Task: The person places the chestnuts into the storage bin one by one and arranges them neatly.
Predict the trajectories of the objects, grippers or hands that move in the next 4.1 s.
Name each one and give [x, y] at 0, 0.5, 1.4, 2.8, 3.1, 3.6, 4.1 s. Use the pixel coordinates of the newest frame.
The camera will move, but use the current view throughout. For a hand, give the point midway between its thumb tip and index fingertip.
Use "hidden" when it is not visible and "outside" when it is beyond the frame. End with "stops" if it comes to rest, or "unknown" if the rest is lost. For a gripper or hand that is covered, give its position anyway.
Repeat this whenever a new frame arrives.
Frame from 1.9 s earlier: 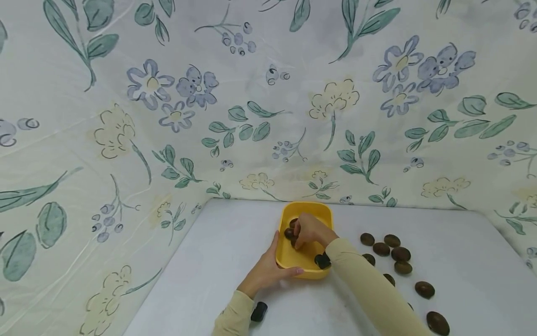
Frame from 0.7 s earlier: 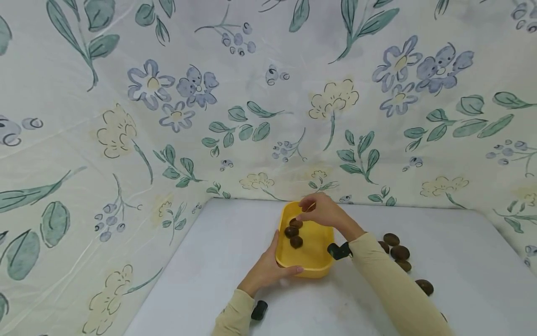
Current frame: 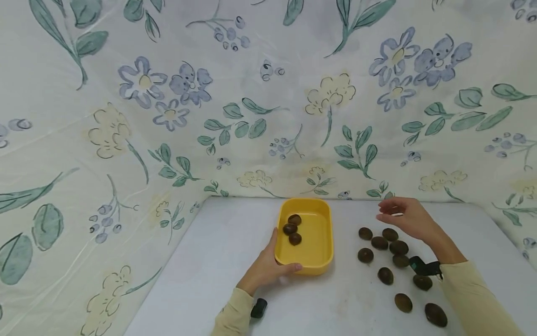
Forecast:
brown chestnut: [423, 281] [423, 281] [422, 280] [406, 258] [395, 248] [372, 235] [347, 225]
right hand: [361, 211] [382, 236] [402, 274] [388, 259] [377, 250] [355, 236] [330, 224]

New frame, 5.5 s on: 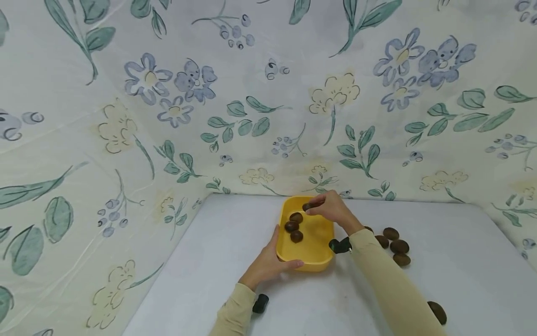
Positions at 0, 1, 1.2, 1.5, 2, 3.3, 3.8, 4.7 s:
brown chestnut: [308, 206] [307, 211] [307, 214] [307, 217] stops
right hand: [293, 207] [293, 213] [293, 217] [294, 221] [296, 222] [352, 207] [377, 226] [386, 246]

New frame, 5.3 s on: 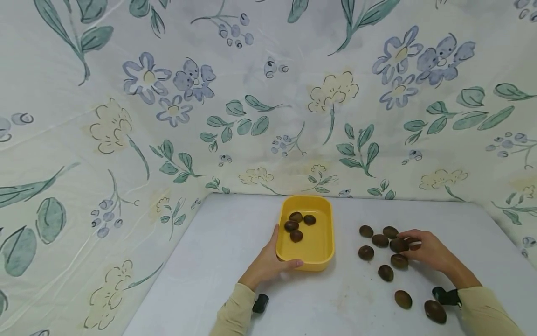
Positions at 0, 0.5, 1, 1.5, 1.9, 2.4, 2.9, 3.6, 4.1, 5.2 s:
brown chestnut: [399, 245] [400, 244] [404, 238] [398, 233] [383, 226] [362, 216] [342, 208] [316, 203] [308, 208] [305, 222]
right hand: [383, 245] [382, 244] [385, 239] [377, 234] [365, 227] [345, 215] [327, 209] [301, 203] [294, 209] [290, 227]

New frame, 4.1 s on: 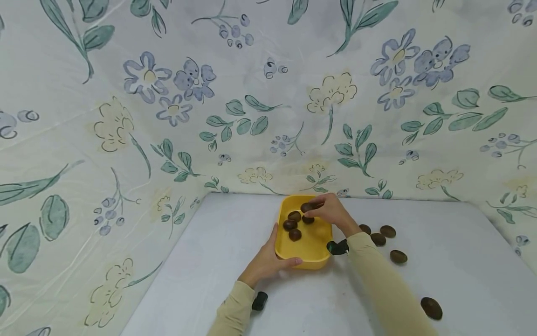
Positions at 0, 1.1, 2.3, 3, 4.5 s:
brown chestnut: [307, 207] [304, 221] [303, 226] stops
right hand: [292, 208] [289, 226] [291, 227] [287, 203] [372, 221]

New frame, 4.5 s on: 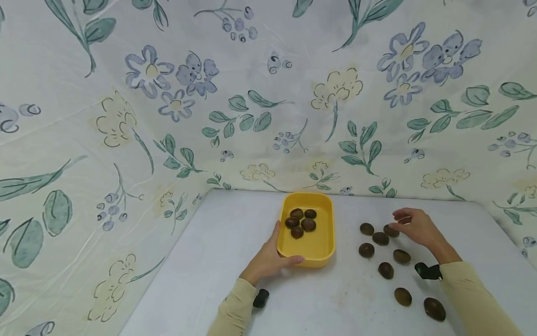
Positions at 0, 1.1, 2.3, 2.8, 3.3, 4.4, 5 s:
brown chestnut: [391, 230] [391, 228] [387, 222] [369, 212] [347, 204] [304, 203] [295, 214]
right hand: [375, 219] [377, 228] [371, 221] [354, 213] [333, 204] [290, 204] [281, 214]

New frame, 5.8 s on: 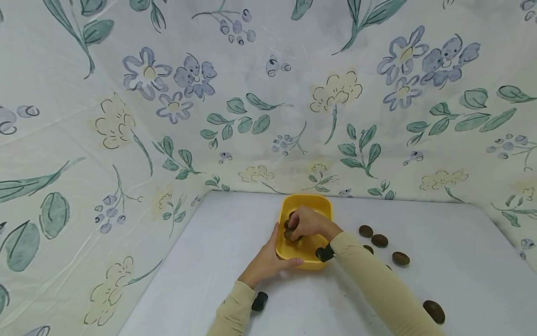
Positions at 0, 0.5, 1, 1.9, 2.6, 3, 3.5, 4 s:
brown chestnut: [289, 234] [288, 237] [290, 241] [291, 247] stops
right hand: [276, 233] [276, 236] [276, 239] [275, 235] [316, 208] [348, 215] [365, 222] [372, 222]

